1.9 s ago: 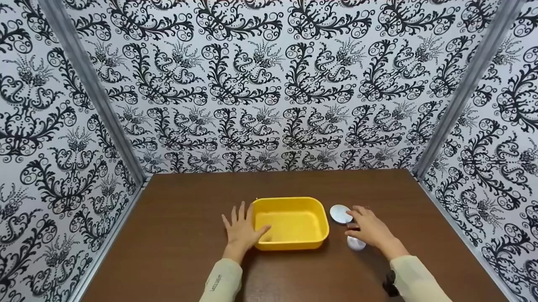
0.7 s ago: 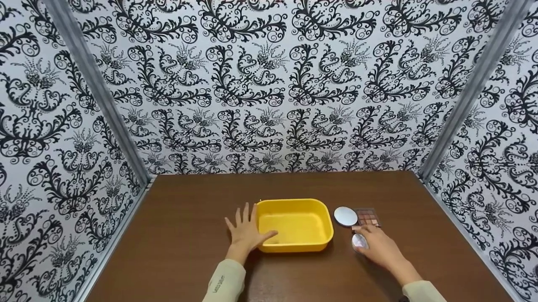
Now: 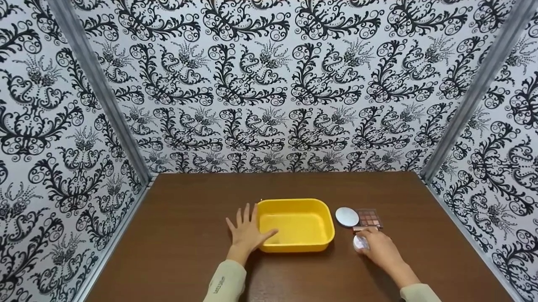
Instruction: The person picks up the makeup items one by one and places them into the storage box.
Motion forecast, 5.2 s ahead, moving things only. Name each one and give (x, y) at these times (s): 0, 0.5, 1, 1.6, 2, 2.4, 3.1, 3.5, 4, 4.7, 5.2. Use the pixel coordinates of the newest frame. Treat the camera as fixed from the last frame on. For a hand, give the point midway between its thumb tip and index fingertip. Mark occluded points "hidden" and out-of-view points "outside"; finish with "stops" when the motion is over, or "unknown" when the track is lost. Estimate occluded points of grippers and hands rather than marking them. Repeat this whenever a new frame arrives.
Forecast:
small white cream jar: (361, 242) (361, 243) (361, 242) (359, 234) (353, 223) (345, 215) (332, 212) (328, 211) (322, 210) (314, 209) (306, 212)
right hand: (359, 246) (359, 246) (359, 246) (357, 236) (351, 223) (343, 215) (329, 214) (324, 213) (319, 212) (311, 211) (305, 215)

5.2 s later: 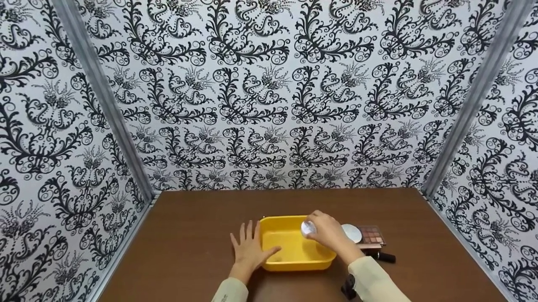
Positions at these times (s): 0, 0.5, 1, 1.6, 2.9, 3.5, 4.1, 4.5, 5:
small white cream jar: (308, 228) (296, 230) (283, 232) (274, 235) stops
right hand: (307, 232) (295, 233) (282, 233) (273, 238) (270, 238) (269, 236) (285, 221) (306, 214) (329, 218)

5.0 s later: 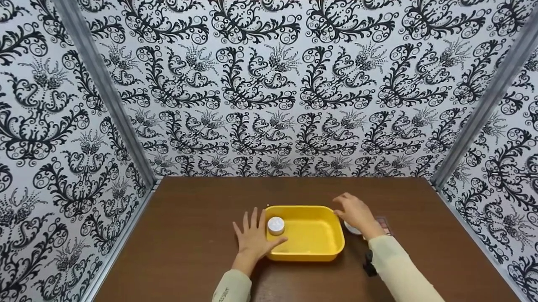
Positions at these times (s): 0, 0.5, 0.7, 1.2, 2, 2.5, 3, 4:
round white compact: (352, 228) (352, 228) (352, 228) (352, 228) (354, 221) (353, 221) (349, 221) (352, 209)
right hand: (336, 208) (343, 212) (344, 215) (348, 221) (350, 226) (351, 226) (348, 225) (349, 211)

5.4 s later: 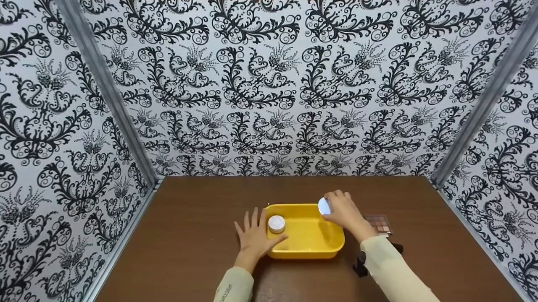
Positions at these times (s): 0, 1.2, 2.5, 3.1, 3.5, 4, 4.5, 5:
round white compact: (328, 206) (300, 228) (285, 242) (280, 242) stops
right hand: (325, 209) (299, 232) (289, 241) (283, 241) (284, 238) (288, 237) (293, 236) (300, 231)

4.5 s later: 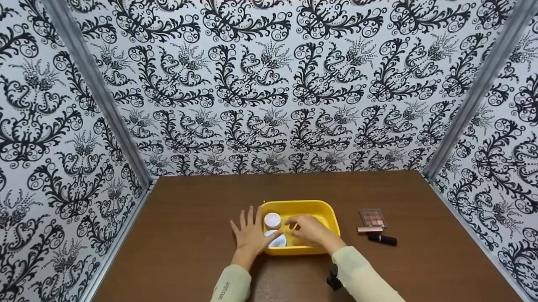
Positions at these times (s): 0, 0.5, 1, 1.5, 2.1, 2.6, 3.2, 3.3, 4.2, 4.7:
right hand: (289, 232) (295, 227) (303, 219) (315, 213) (330, 212) (344, 217) (360, 224) (361, 226) (379, 240) (385, 243)

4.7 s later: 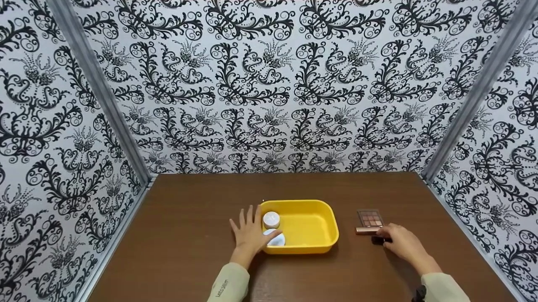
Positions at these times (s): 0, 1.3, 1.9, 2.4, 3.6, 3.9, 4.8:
black lipstick tube: (382, 240) (383, 238) (379, 233) (369, 226) (346, 213) (333, 208) (302, 209)
right hand: (383, 243) (383, 240) (378, 236) (369, 227) (346, 214) (333, 210) (303, 211)

